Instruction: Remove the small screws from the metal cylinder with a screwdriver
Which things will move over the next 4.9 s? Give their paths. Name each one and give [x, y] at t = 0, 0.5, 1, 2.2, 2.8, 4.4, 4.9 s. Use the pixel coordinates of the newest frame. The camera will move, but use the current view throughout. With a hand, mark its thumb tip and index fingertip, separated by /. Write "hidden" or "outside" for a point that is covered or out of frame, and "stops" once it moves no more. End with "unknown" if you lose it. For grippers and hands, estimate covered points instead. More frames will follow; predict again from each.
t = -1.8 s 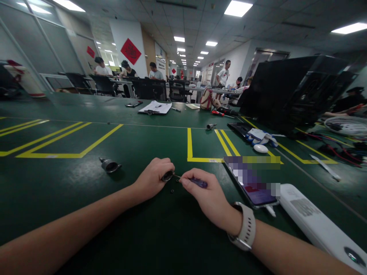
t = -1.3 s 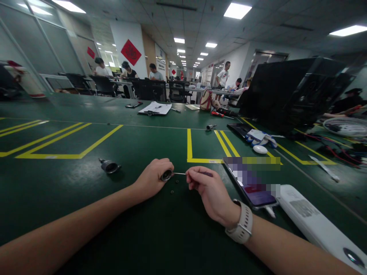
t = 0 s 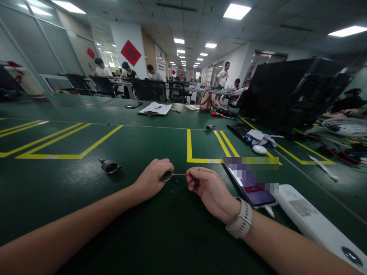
metal cylinder: [167, 176] [167, 176] [167, 176] [168, 175] hidden [131, 247] [127, 273]
purple-handled screwdriver: [186, 175] [186, 175] [188, 176] [200, 169] stops
left hand: [169, 174]/[170, 178] [170, 175]/[170, 179] [171, 173]/[170, 178] [175, 178]/[175, 178] [181, 188]/[181, 187] outside outside
right hand: [190, 171]/[188, 173] [189, 172]/[187, 174] [193, 171]/[191, 174] [198, 166]/[200, 170] [200, 163]/[202, 166] [199, 166]/[199, 168] [198, 165]/[197, 166]

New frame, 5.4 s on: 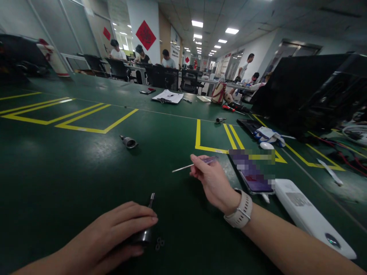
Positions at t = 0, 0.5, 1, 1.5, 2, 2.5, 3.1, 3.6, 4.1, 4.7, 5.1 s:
metal cylinder: [144, 232] [161, 164] [165, 178] [168, 186] [165, 187] [166, 188] [164, 189] [164, 188] [160, 179] [164, 173] [166, 172]
purple-handled screwdriver: [194, 164] [189, 212] [191, 240] [198, 218] [184, 228] [183, 229] [184, 226] [180, 226] [199, 205] [189, 224] [193, 237]
small ring-shaped fastener: [159, 240] [159, 240] [159, 240] [159, 240] [159, 240] [159, 240] [159, 240] [159, 240] [159, 240] [159, 239] [167, 217]
left hand: [135, 237]/[153, 220] [159, 164]/[166, 156] [165, 179]/[169, 168] [171, 189]/[175, 175] [170, 189]/[173, 178] [171, 189]/[174, 178] [168, 189]/[172, 179] [169, 187]/[173, 178] [167, 181]/[169, 170] [168, 178]/[168, 165] [169, 178]/[169, 165]
right hand: [193, 157]/[196, 166] [179, 192]/[187, 215] [171, 226]/[190, 246] [184, 216]/[188, 225] [166, 220]/[177, 232] [163, 222]/[174, 234] [171, 219]/[173, 230] [168, 221]/[172, 235] [184, 199]/[178, 216] [168, 218]/[178, 246] [176, 219]/[179, 238]

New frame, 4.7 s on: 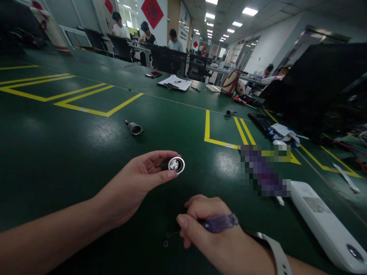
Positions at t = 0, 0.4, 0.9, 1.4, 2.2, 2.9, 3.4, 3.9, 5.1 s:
metal cylinder: [175, 165] [178, 165] [183, 178] [179, 186] [179, 188] [179, 187] [178, 188] [178, 172] [184, 184]
purple-handled screwdriver: [205, 225] [212, 243] [227, 226] [213, 231] [207, 237] [211, 235] [219, 231] [205, 221] [220, 231]
small ring-shaped fastener: [167, 235] [176, 213] hidden hidden hidden hidden hidden hidden hidden
left hand: [180, 171]/[179, 156] [182, 172]/[181, 157] [187, 187]/[190, 171] [186, 186]/[189, 177] [185, 186]/[192, 177] [184, 186]/[191, 176] [184, 186]/[189, 176] [182, 176]/[179, 162] [185, 185]/[187, 175]
right hand: [181, 217]/[192, 250] [191, 219]/[195, 242] [206, 204]/[195, 212] [195, 208]/[188, 218] [192, 213]/[183, 221] [193, 211]/[186, 220] [199, 210]/[191, 224] [179, 216]/[190, 252] [200, 210]/[192, 220]

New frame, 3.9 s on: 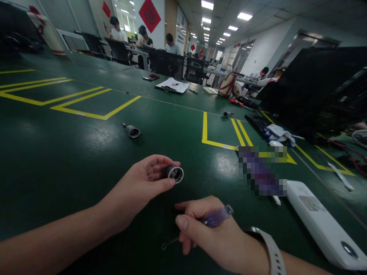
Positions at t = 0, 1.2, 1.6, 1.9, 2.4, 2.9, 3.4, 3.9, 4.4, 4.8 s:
metal cylinder: [175, 174] [181, 186] [182, 187] [181, 186] [181, 184] [180, 184] [181, 186] [178, 184] [178, 181] [177, 178]
purple-handled screwdriver: [202, 222] [216, 231] [212, 235] [221, 226] [222, 195] [218, 224] [215, 228] [212, 235] [211, 232] [220, 203]
left hand: [179, 178]/[176, 164] [182, 187]/[184, 177] [181, 189]/[184, 180] [181, 187]/[184, 179] [181, 185]/[184, 176] [181, 184]/[184, 175] [182, 185]/[185, 177] [179, 185]/[183, 178] [180, 183]/[183, 174] [180, 182]/[182, 173]
right hand: [176, 217]/[187, 253] [196, 211]/[189, 222] [192, 213]/[185, 223] [196, 203]/[190, 217] [199, 181]/[193, 199] [196, 203]/[188, 213] [195, 206]/[187, 215] [192, 215]/[185, 222] [192, 213]/[186, 224] [196, 188]/[192, 208]

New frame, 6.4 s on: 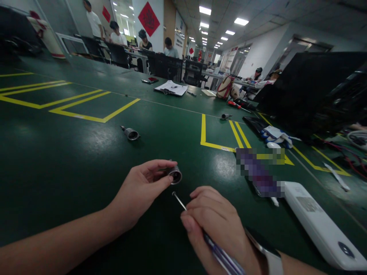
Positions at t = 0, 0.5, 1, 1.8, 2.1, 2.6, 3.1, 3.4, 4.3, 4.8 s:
metal cylinder: [175, 175] [178, 183] [177, 186] [175, 170] [176, 142] [181, 137] [183, 143] [183, 143] [184, 146] [184, 146]
purple-handled screwdriver: [206, 238] [204, 227] [202, 239] [223, 195] [224, 155] [205, 148] [205, 153] [204, 147] [205, 149] [208, 151]
left hand: [180, 176]/[178, 165] [179, 182]/[184, 171] [180, 185]/[185, 177] [179, 178]/[183, 158] [188, 150]/[182, 141] [193, 143]/[187, 141] [191, 144]/[186, 146] [191, 145]/[186, 147] [191, 148]/[187, 149] [191, 149]/[187, 149]
right hand: [187, 219]/[180, 230] [185, 207]/[180, 211] [181, 214]/[177, 218] [196, 182]/[198, 189] [208, 150]/[209, 153] [202, 145]/[196, 147] [199, 151]/[193, 153] [209, 145]/[203, 147] [210, 146]/[203, 148] [213, 146]/[208, 150]

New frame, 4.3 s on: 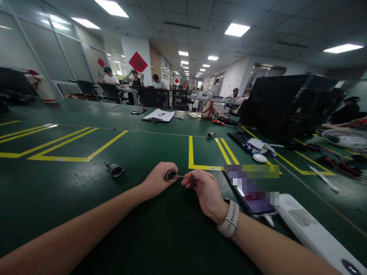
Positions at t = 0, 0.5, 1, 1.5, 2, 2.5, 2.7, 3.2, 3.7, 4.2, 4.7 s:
purple-handled screwdriver: [189, 178] [192, 179] [194, 179] [190, 182] [187, 186] [183, 178] [190, 182] [186, 175] [190, 182] [187, 176] [187, 175]
right hand: [193, 174]/[187, 177] [197, 173]/[191, 178] [198, 172]/[193, 179] [185, 179]/[180, 187] [181, 184]/[177, 190] [187, 175]/[180, 182] [185, 180]/[178, 186] [191, 172]/[185, 177] [185, 178]/[180, 186] [190, 173]/[184, 179] [192, 172]/[186, 176]

